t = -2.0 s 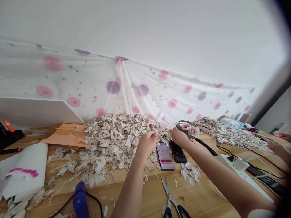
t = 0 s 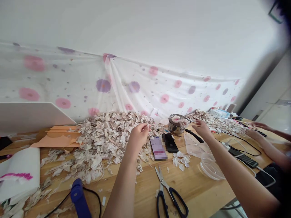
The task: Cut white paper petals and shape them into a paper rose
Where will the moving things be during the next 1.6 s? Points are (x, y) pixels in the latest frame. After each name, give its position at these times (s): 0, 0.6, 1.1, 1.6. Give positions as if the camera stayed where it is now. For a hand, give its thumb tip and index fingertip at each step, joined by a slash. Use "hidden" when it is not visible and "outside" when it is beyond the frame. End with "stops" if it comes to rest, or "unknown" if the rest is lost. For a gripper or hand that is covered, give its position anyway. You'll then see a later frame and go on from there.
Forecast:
right hand: (191, 124)/(193, 122) (184, 125)/(186, 124) (181, 130)/(182, 129) outside

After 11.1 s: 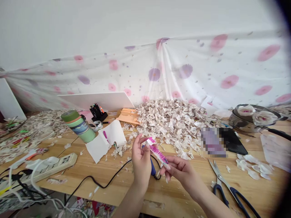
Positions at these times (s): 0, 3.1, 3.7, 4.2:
pink-fringed white paper strip: (157, 151) (191, 147) (185, 144) (185, 145)
left hand: (147, 142)/(141, 135) (190, 141)/(190, 145) (186, 133)/(185, 142) (185, 134)/(184, 142)
right hand: (165, 164)/(159, 161) (191, 140)/(193, 153) (191, 134)/(190, 143) (191, 142)/(191, 138)

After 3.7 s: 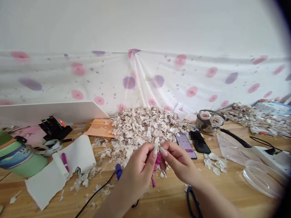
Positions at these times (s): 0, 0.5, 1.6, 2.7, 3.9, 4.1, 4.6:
pink-fringed white paper strip: (156, 162) (156, 163) (162, 159) (161, 161) (163, 166) (163, 165) (164, 162)
left hand: (157, 149)/(157, 158) (156, 151)/(156, 159) (157, 154)/(159, 159) (160, 151)/(159, 161) (164, 153)/(162, 164) stops
right hand: (161, 151)/(162, 159) (162, 160)/(162, 154) (162, 148)/(167, 163) (163, 147)/(168, 167) (164, 149)/(171, 162) stops

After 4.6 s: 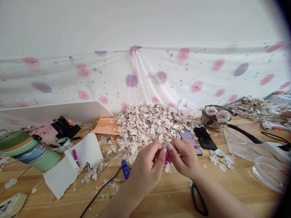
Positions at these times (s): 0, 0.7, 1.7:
pink-fringed white paper strip: (167, 157) (163, 161) (163, 163)
right hand: (166, 146)/(173, 157) (163, 150)/(167, 157) (162, 148)/(167, 156)

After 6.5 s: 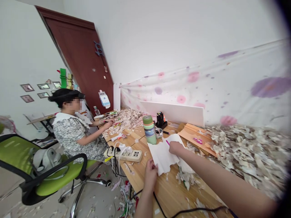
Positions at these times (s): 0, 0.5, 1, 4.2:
white paper roll: (168, 154) (168, 154) (172, 154) outside
magenta marker: hidden (167, 146) (175, 141) outside
left hand: (161, 163)/(155, 160) (156, 163)/(153, 159) (160, 162)/(159, 165) outside

